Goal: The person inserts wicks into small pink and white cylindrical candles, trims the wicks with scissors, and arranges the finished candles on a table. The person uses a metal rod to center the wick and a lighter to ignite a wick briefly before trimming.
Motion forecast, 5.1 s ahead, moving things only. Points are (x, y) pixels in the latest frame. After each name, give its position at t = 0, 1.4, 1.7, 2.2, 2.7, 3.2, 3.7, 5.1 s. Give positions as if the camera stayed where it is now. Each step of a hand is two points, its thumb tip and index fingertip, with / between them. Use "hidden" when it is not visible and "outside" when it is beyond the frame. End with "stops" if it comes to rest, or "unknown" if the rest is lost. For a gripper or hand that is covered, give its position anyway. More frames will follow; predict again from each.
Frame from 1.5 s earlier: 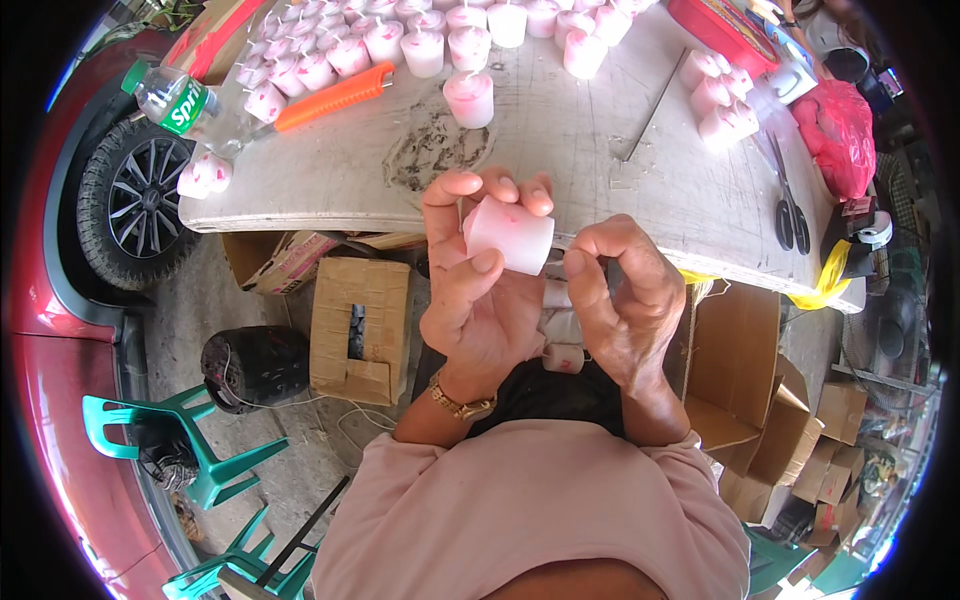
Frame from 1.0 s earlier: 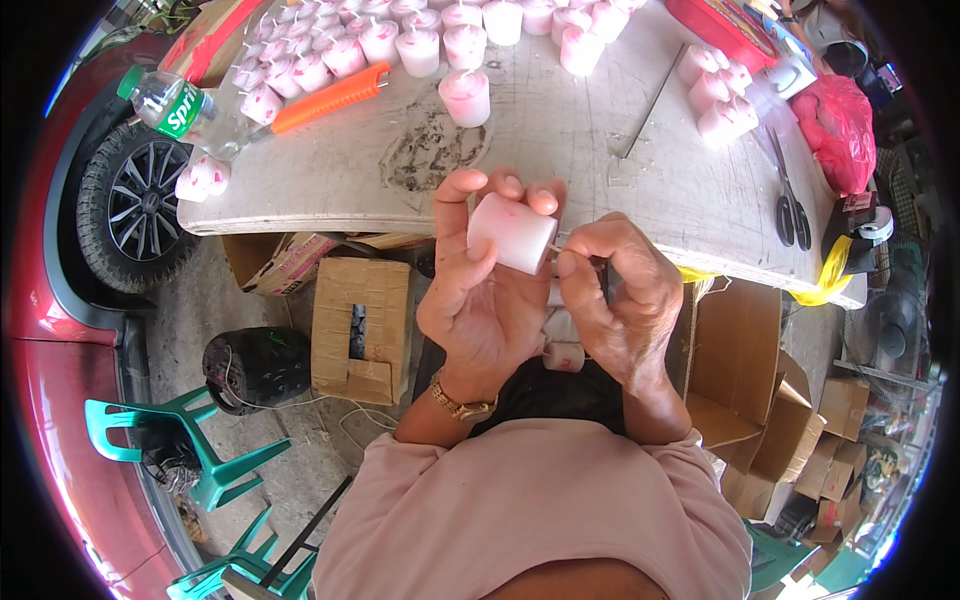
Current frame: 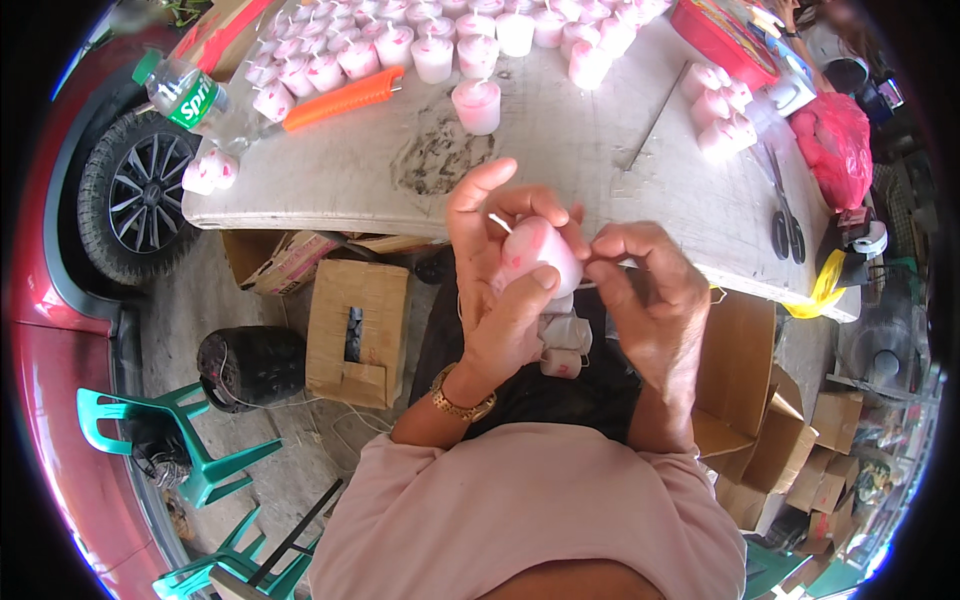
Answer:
small pink candle: (540, 258) (574, 319) (574, 319) (574, 319) (574, 319) (574, 319) (574, 319) hidden
small candle with red blotches: (718, 141) (753, 137) (730, 176) (663, 216) (620, 199) (620, 206) (627, 219) (577, 365)
long white wick string: (588, 265) (722, 327) (710, 323) (660, 242) (630, 238) (630, 248) (638, 258) (764, 423)
left hand: (552, 275)/(499, 155) (712, 160)/(740, 127) (716, 164)/(707, 139) (615, 190)/(613, 165) (607, 223)/(572, 148) (610, 238)/(567, 152) (627, 261)/(574, 149) (553, 379)/(583, 349)
right hand: (597, 263)/(602, 247) (757, 297)/(763, 292) (739, 261)/(749, 262) (663, 252)/(680, 242) (634, 258)/(643, 248) (630, 265)/(644, 250) (642, 264)/(642, 250) unknown

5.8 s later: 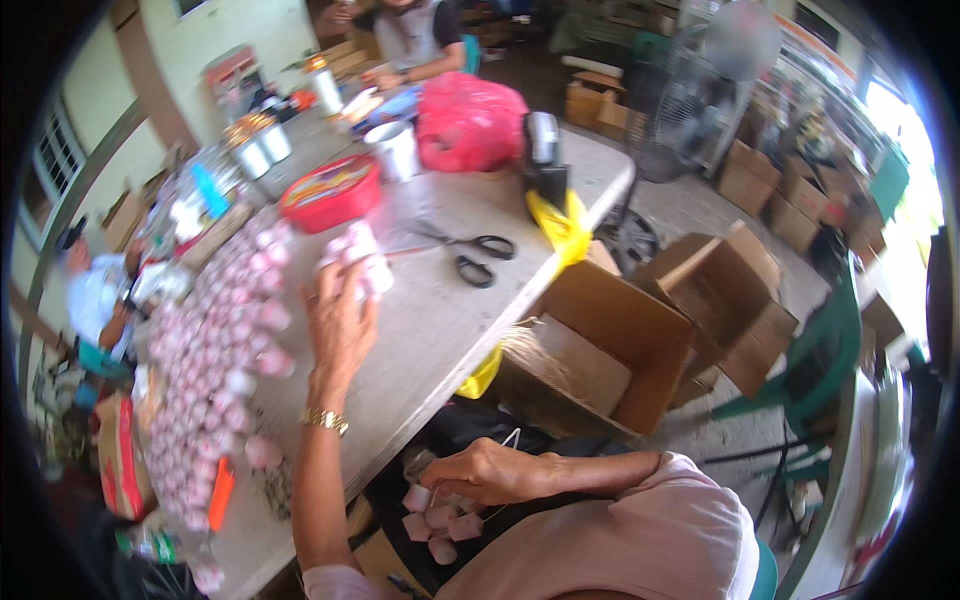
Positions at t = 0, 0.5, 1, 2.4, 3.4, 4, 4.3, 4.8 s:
small white candle with pink streaks: (374, 277) (375, 275) (346, 368) (331, 479) (316, 487) stops
long white wick string: (513, 438) (514, 437) (478, 474) (437, 509) (439, 504) (431, 507) (432, 510) (372, 462)
left hand: (371, 299)/(363, 262) (378, 285)/(364, 260) (337, 367)/(338, 336) (342, 481)/(323, 443) (338, 492)/(305, 448) (346, 503)/(307, 450) (342, 501)/(310, 446) (336, 498)/(303, 452)
right hand: (442, 491)/(433, 487) (466, 492)/(454, 486) (446, 408)/(439, 406) (385, 459)/(368, 456) (395, 451)/(387, 447) (386, 459)/(380, 454) (382, 460)/(378, 455) (388, 461)/(371, 454)

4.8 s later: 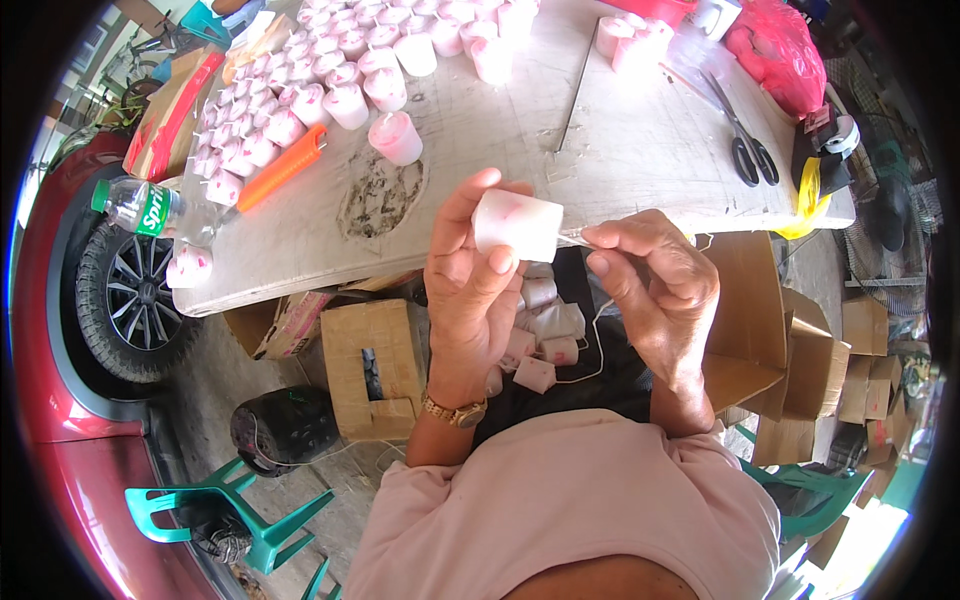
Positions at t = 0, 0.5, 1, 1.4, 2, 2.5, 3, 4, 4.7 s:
small white candle with pink streaks: (518, 225) (527, 232) (536, 234) (536, 233) (504, 242) (531, 313) (444, 248) (364, 257) (439, 270)
long white wick string: (576, 242) (574, 246) (582, 246) (590, 319) (566, 242) (474, 255) (373, 250) (314, 268) (399, 305)
thin metal rod: (579, 85) (579, 85) (579, 85) (579, 85) (579, 85) (579, 85) (578, 127) (485, 277) (519, 287)
left hand: (505, 253)/(482, 167) (519, 262)/(494, 171) (528, 263)/(503, 172) (543, 266)/(494, 170) (533, 277)/(465, 175) (536, 336)/(545, 258) (416, 256)/(437, 210) (323, 272)/(366, 225) (437, 282)/(426, 222)
right hand: (592, 254)/(592, 232) (582, 258)/(587, 242) (588, 246)/(594, 238) (584, 244)/(587, 237) (576, 240)/(581, 232) (539, 186)/(531, 175) (629, 229)/(627, 212) (603, 335)/(564, 307) (589, 326)/(547, 299)

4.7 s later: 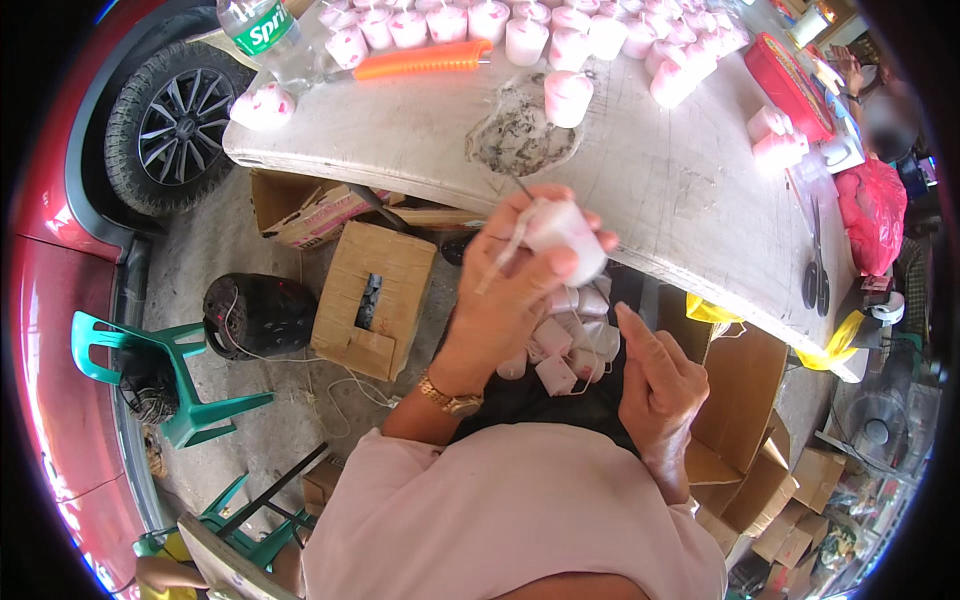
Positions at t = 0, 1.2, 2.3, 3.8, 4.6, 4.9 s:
small white candle with pink streaks: (564, 240) (515, 204) (580, 242) (503, 213) (507, 227) (582, 295)
long white wick string: (506, 252) (443, 214) (523, 212) (421, 206) (429, 217) (537, 235)
thin metal rod: (600, 291) (599, 241) (738, 196) stops
orange utility knife: (420, 60) (420, 60) (420, 60) (576, 289) (660, 240) (728, 217)
left hand: (570, 251)/(565, 188) (497, 208)/(510, 152) (573, 259)/(570, 186) (499, 242)/(489, 149) (501, 248)/(499, 164) (591, 313)/(601, 246)
right hand: (640, 357)/(624, 315) (667, 344)/(664, 305) (821, 249)/(826, 245) (564, 311)/(565, 226) (657, 241)/(665, 187) (640, 224)/(641, 193)

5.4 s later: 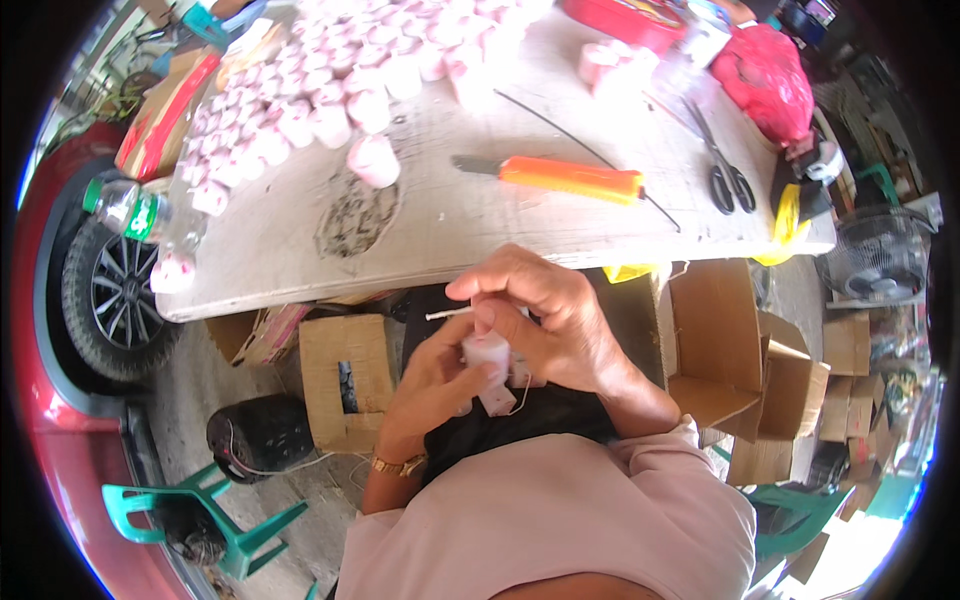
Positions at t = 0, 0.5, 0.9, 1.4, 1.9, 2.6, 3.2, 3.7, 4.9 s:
small white candle with pink streaks: (486, 357) (401, 291) (403, 293) (405, 296) (397, 300) (419, 294) (420, 290) (424, 295) (433, 296)
long white wick string: (453, 312) (450, 301) (436, 307) (443, 311) (452, 305) (474, 299) (469, 296) (471, 299) (478, 303)
left hand: (499, 364)/(499, 317) (363, 294)/(389, 251) unknown
right hand: (479, 315)/(462, 299) (476, 305)/(467, 294) (459, 315)/(453, 306) (460, 321)/(457, 312) (479, 316)/(463, 299) (484, 295)/(490, 293) (478, 297)/(484, 288) (480, 304)/(478, 293) (486, 308)/(480, 296)

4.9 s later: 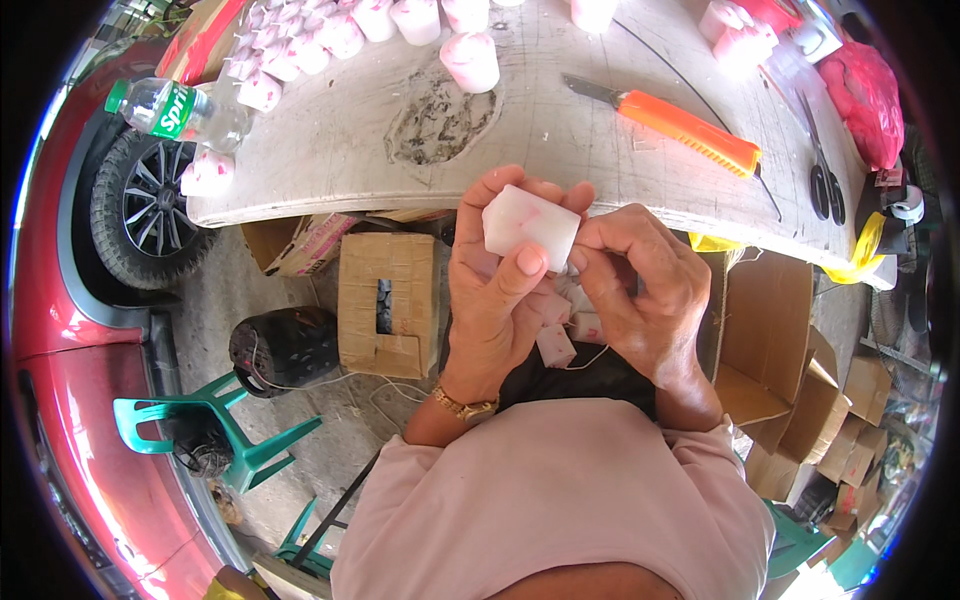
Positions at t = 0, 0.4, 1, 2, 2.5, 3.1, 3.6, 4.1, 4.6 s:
small white candle with pink streaks: (531, 226) (527, 228) (554, 232) (599, 289) (675, 361) (658, 349) (613, 326) (587, 293) (597, 295)
long white wick string: (578, 244) (581, 234) (607, 227) (740, 306) (790, 314) (829, 321) (604, 135) (562, 115) (564, 131)
orange utility knife: (686, 130) (686, 130) (686, 130) (686, 130) (686, 130) (686, 130) (686, 130) (723, 185) (682, 332)
left hand: (539, 252)/(509, 168) (543, 253)/(505, 170) (586, 261)/(530, 163) (600, 308)/(606, 217) (648, 361)/(688, 329) (670, 352)/(668, 329) (611, 281)/(643, 287) (568, 229)/(628, 170) (574, 240)/(623, 195)
right hand: (583, 251)/(584, 236) (580, 246)/(591, 231) (598, 254)/(607, 238) (916, 316)/(908, 299) unknown

